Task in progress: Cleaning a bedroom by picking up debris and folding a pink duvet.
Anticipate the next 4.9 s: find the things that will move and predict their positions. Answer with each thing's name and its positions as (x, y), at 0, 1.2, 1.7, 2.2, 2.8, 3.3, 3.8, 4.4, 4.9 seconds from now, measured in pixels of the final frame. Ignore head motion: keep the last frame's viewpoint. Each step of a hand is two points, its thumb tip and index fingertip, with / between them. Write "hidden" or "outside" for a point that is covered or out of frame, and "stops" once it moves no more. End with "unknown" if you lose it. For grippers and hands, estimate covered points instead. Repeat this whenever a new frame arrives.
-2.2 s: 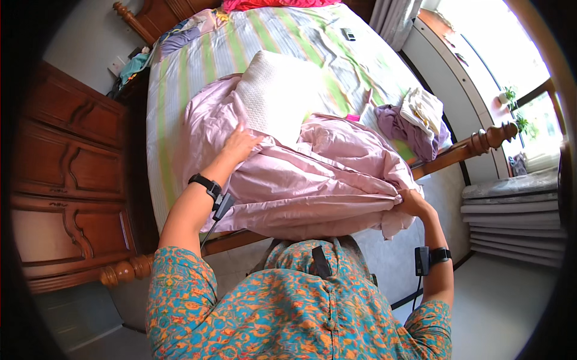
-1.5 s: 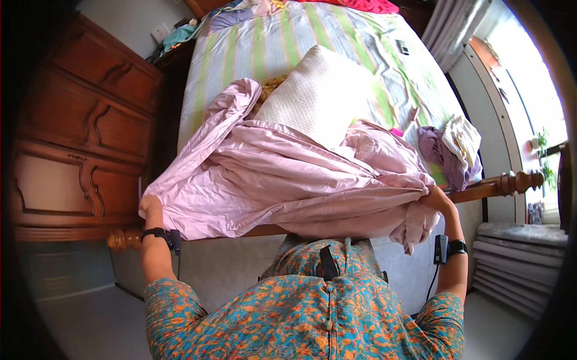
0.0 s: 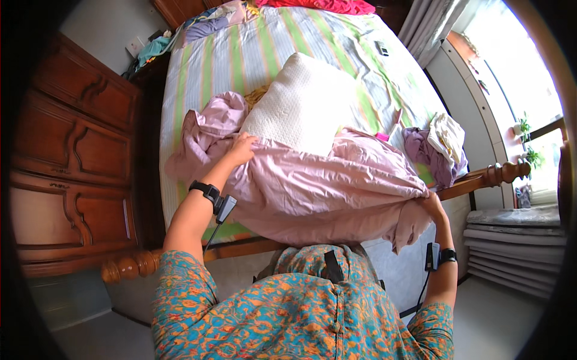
pink duvet: (311, 184) (329, 185) (329, 186) (319, 188) (319, 179) (340, 189) (341, 194) (330, 188) (224, 70)
white pillow: (302, 103) (328, 79) (391, 60) (372, 53) stops
left hand: (252, 150)/(258, 139) (331, 36)/(322, 34) (352, 82)/(350, 82) (285, 183)/(291, 159) (300, 141)/(310, 136) (325, 187)/(343, 176) (334, 195)/(352, 181) (272, 160)/(276, 158) unknown
right hand: (416, 200)/(417, 188) (404, 212)/(406, 203) (407, 216)/(409, 205) (416, 210)/(419, 200) (430, 220)/(430, 210) (451, 243)/(453, 231) (454, 245)/(459, 228) (439, 227)/(439, 217) unknown

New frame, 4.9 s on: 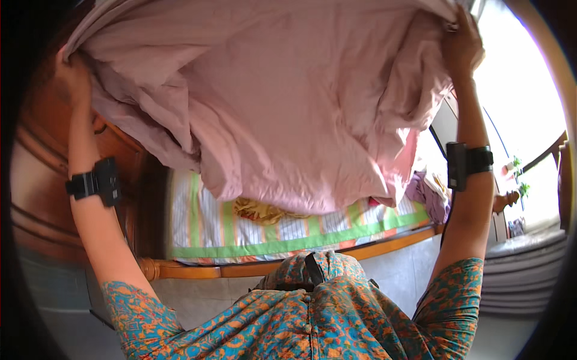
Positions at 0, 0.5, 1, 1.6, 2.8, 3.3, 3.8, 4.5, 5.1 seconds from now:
pink duvet: (279, 99) (281, 162) (297, 196) (288, 206) (259, 195) (262, 205) (263, 201) (264, 202) (255, 205)
left hand: (73, 52)/(72, 43) (232, 217)/(240, 215) (278, 249)/(287, 244) (289, 252)/(295, 244) (223, 214)/(221, 207) (236, 229)/(233, 213) (238, 237)/(249, 234) (187, 211)/(193, 211) (193, 224)/(197, 228)
right hand: (450, 25)/(455, 9) (419, 134)/(413, 127) (403, 226)/(395, 218) (308, 261)/(298, 239) (301, 276)/(297, 266) (247, 257)/(252, 230) (249, 248)/(242, 237) (258, 257)/(261, 252) (236, 240)/(231, 238)

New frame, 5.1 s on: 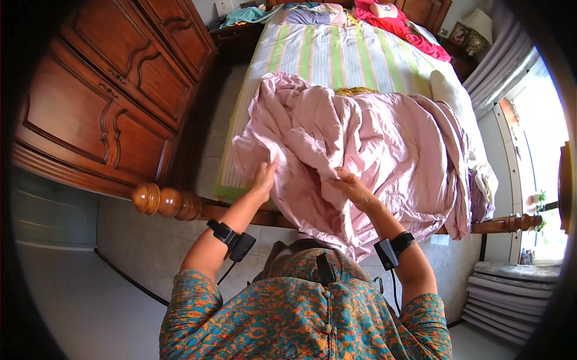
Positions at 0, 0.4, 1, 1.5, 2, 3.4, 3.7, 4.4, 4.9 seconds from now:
pink duvet: (356, 153) (363, 153) (361, 149) (360, 152) (355, 178) (236, 178) (220, 154) (191, 119) (236, 101)
left hand: (275, 158)/(275, 165) (305, 178)/(302, 169) (310, 206)/(318, 194) (300, 196)/(301, 178) (301, 211)/(298, 189) (131, 219)/(137, 217) (133, 198)/(138, 197) (168, 136)/(173, 137) (201, 117)/(204, 120)
right hand: (331, 183)/(324, 180) (322, 192)/(317, 191) (321, 179)/(321, 184) (318, 165)/(314, 164) (311, 181)/(305, 182) (204, 112)/(212, 112) (199, 94)/(205, 96) (189, 90)/(198, 91) (237, 102)/(245, 103)

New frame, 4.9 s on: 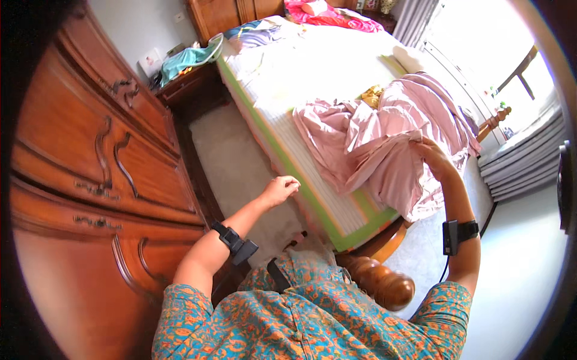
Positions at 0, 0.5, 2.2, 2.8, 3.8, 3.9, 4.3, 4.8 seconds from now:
pink duvet: (392, 144) (394, 121) (369, 53) (346, 89) (339, 55) (340, 15) outside (312, 51)
left hand: (298, 187)/(299, 188) (313, 145)/(312, 148) outside (245, 59)/(250, 61) outside outside outside (238, 29)/(243, 33)
right hand: (413, 145)/(407, 143) (428, 143)/(423, 142) (449, 168)/(454, 166) (440, 269)/(431, 273) (482, 199)/(477, 197) (547, 199)/(549, 199) (517, 221)/(517, 225) (417, 281)/(416, 286)

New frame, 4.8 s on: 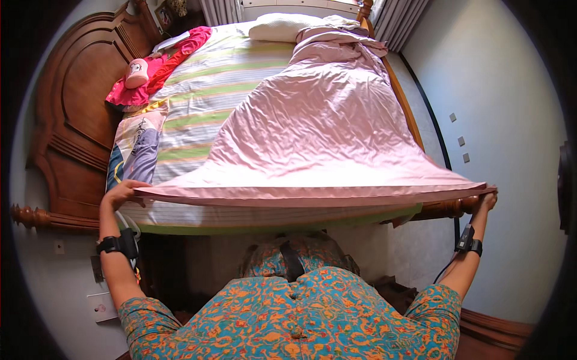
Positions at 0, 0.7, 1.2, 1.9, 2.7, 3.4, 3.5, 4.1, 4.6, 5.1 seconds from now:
pink duvet: (316, 130) (317, 125) (325, 110) (329, 109) (326, 110) (350, 123) (360, 129) (395, 151) (406, 147) (404, 162)
left hand: (140, 195)/(150, 191) (256, 140)/(266, 137) (307, 137)/(316, 137) (326, 145)/(330, 120) (337, 146)/(340, 126) (330, 152)/(337, 149) (333, 150)/(340, 146) (338, 129)/(337, 129) (345, 75)/(350, 70) (408, 133)/(415, 133)
right hand: (495, 186)/(491, 185) (379, 151)/(371, 149) (329, 142)/(323, 139) (327, 148)/(319, 130) (332, 154)/(339, 128) (414, 208)/(408, 182) (426, 215)/(423, 191) (464, 244)/(468, 226) (455, 258)/(459, 244) (437, 308)/(443, 297)

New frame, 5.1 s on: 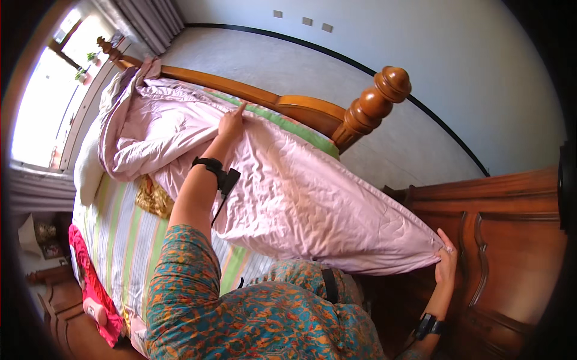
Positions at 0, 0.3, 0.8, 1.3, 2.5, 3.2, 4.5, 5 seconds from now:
pink duvet: (261, 175) (271, 190) (266, 194) (213, 93) (190, 253) (186, 214) (193, 200) (199, 208)
left hand: (241, 119)/(246, 106) (257, 152)/(262, 149) (266, 155)/(270, 152) (58, 75)/(62, 62) (284, 257)/(259, 236) (199, 247)/(201, 239) (206, 256)/(203, 246) (224, 278)/(220, 268)
right hand: (439, 252)/(439, 231) (436, 280)/(439, 259) (441, 286)/(444, 264) (474, 138)/(471, 115) (261, 252)/(241, 261) (283, 195)/(280, 165) (267, 166)/(273, 134) (279, 127)/(273, 120)

